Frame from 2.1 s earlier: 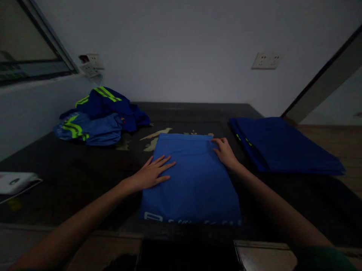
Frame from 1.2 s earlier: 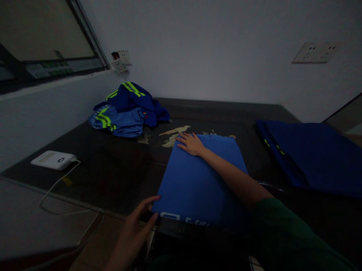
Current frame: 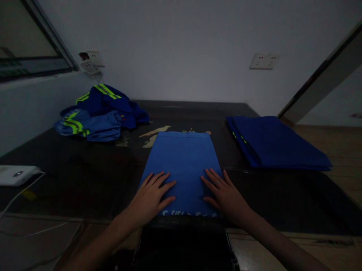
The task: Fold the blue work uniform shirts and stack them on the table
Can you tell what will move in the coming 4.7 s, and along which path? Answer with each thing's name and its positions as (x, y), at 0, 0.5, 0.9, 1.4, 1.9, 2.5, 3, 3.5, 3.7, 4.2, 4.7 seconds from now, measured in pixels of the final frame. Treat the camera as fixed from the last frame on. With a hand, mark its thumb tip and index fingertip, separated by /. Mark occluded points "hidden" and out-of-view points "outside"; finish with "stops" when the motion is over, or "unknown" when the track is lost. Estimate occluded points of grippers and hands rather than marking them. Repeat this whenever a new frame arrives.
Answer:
folded light blue work shirt: (183, 170) (183, 170) (183, 170) (183, 170) (183, 171) (183, 172) (184, 172) (184, 174) (184, 173) (183, 170) (254, 130)
left hand: (175, 197)/(179, 181) (176, 189)/(182, 175) (171, 141)/(170, 133) (157, 132)/(158, 134) (160, 133)/(159, 135) (164, 135)/(165, 129) (164, 141)/(162, 132) (146, 183)/(148, 177) (150, 174)/(152, 176) (158, 171)/(154, 155) (224, 119)/(220, 99)
right hand: (203, 196)/(198, 178) (202, 188)/(196, 172) (196, 143)/(200, 135) (210, 135)/(211, 132) (208, 137)/(206, 133) (205, 135)/(203, 129) (202, 142)/(204, 135) (221, 163)/(219, 155) (217, 158)/(213, 155) (217, 158)/(211, 143) (285, 111)/(273, 99)

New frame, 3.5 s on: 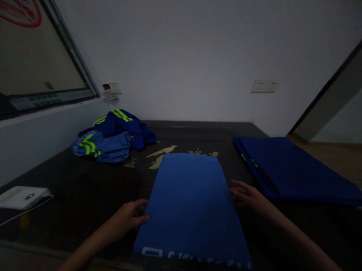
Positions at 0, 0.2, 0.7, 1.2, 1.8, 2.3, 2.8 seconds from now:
folded light blue work shirt: (191, 202) (191, 201) (191, 198) (263, 156) (291, 170) (289, 172) (281, 168)
left hand: (151, 215)/(154, 206) (156, 205)/(157, 206) (164, 202)/(160, 181) (232, 147)/(225, 126) (275, 170)/(252, 152) (274, 165)/(246, 155) (252, 142)/(245, 129)
right hand: (233, 192)/(229, 182) (227, 186)/(223, 181) (228, 187)/(220, 168) (295, 138)/(280, 125) (324, 160)/(310, 152) (317, 161)/(310, 150) (320, 162)/(323, 158)

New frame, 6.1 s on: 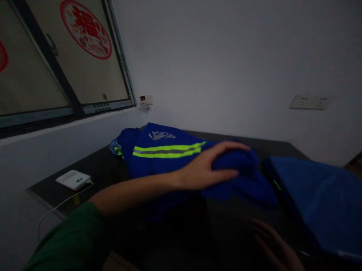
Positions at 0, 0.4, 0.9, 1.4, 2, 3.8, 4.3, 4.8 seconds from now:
dark blue work shirt with reflective stripes: (173, 164) (178, 187) (177, 191) (186, 196) (200, 203) (199, 197) (211, 215) (204, 212)
left hand: (233, 167)/(243, 144) (164, 197)/(177, 193) (132, 180)/(140, 177) unknown

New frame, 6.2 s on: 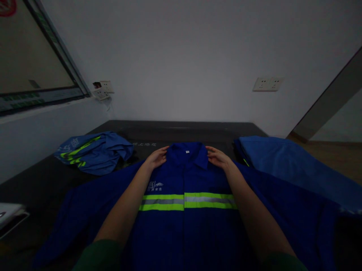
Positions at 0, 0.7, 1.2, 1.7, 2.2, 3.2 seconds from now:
left hand: (168, 150)/(171, 148) (176, 153)/(174, 151) (173, 147)/(171, 149) (170, 146)/(172, 142) (179, 161)/(175, 150) (170, 153)/(171, 147)
right hand: (207, 155)/(204, 149) (203, 151)/(204, 150) (204, 149)/(204, 150) (203, 148)/(201, 144) (193, 160)/(193, 152) (198, 158)/(199, 151)

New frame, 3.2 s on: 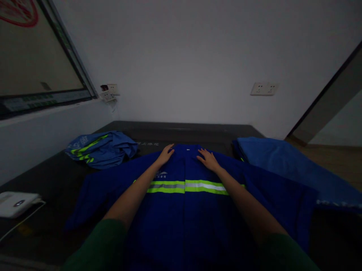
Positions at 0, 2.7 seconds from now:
dark blue work shirt with reflective stripes: (185, 212) (181, 188)
left hand: (172, 151)/(173, 146) (111, 141)/(111, 139)
right hand: (198, 156)/(199, 150) (267, 140)/(265, 143)

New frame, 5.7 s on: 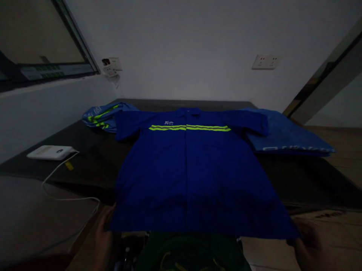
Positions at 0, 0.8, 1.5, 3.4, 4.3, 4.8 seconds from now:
dark blue work shirt with reflective stripes: (187, 162) (189, 157) (188, 157) (189, 157) (187, 150) (191, 153)
left hand: (119, 213)/(115, 205) (191, 182)/(189, 166) (186, 180)/(192, 172) (125, 204)/(127, 204) unknown
right hand: (286, 229)/(292, 221) (301, 225)/(280, 226) (301, 214)/(295, 212) (175, 139)/(176, 133) (134, 129)/(128, 125) (149, 109)/(148, 109)

